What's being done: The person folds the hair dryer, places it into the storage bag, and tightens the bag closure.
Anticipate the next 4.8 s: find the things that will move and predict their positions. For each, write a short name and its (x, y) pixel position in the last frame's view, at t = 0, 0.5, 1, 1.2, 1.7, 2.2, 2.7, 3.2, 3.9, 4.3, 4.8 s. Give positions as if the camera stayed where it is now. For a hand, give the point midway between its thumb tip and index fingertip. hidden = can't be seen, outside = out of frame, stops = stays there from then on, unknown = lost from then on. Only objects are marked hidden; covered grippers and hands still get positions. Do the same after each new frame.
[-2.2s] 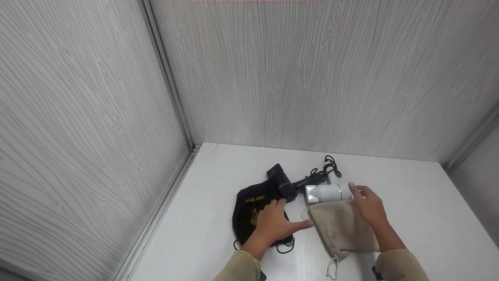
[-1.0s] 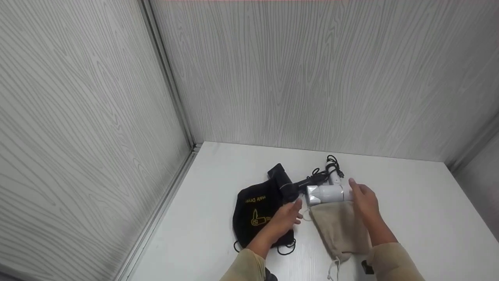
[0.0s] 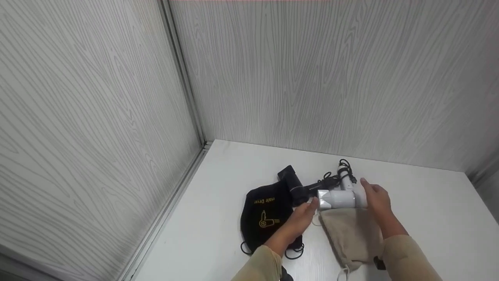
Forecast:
right hand: (363, 179) (362, 179) (356, 179) (356, 179) (353, 179) (351, 180) (348, 181) (351, 178) (348, 176) (348, 180) (347, 183)

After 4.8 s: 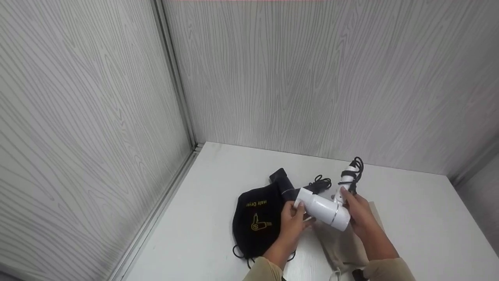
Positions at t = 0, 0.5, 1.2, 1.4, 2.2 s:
right hand: (338, 186) (339, 189) (341, 193) (341, 193) (336, 203)

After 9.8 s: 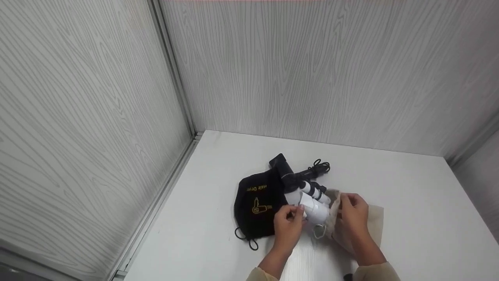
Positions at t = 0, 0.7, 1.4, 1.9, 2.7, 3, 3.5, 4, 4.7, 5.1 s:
white folding hair dryer: (315, 205) (319, 207) (319, 208) (313, 206) (317, 207) (317, 209) (314, 212) (321, 210) (329, 210) (328, 214)
beige drawstring bag: (356, 223) (357, 225) (360, 222) (349, 223) (348, 214) (337, 210) (331, 211) (326, 223) (319, 223) (323, 221)
left hand: (300, 206) (308, 211) (309, 212) (305, 210) (310, 215) (301, 206) (303, 211) (298, 206) (303, 203) (314, 205)
right hand: (338, 190) (335, 185) (330, 187) (322, 190) (330, 182) (332, 183) (330, 185) (335, 186) (345, 186) (341, 187)

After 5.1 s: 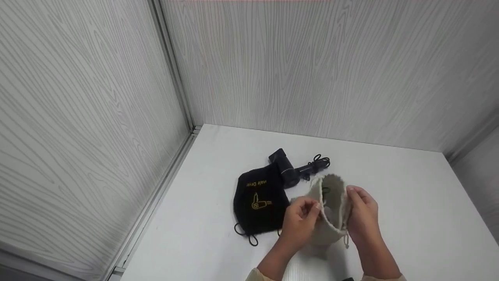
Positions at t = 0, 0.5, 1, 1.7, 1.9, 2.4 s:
beige drawstring bag: (324, 218) (325, 221) (318, 219) (313, 219) stops
left hand: (316, 202) (310, 198) (304, 195) (301, 194) (296, 194) (277, 174)
right hand: (342, 183) (340, 185) (331, 209) (328, 221) (333, 222) (340, 227)

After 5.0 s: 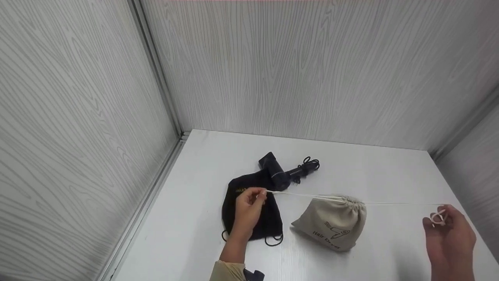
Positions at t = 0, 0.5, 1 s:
right hand: (440, 202) (438, 204) (418, 199)

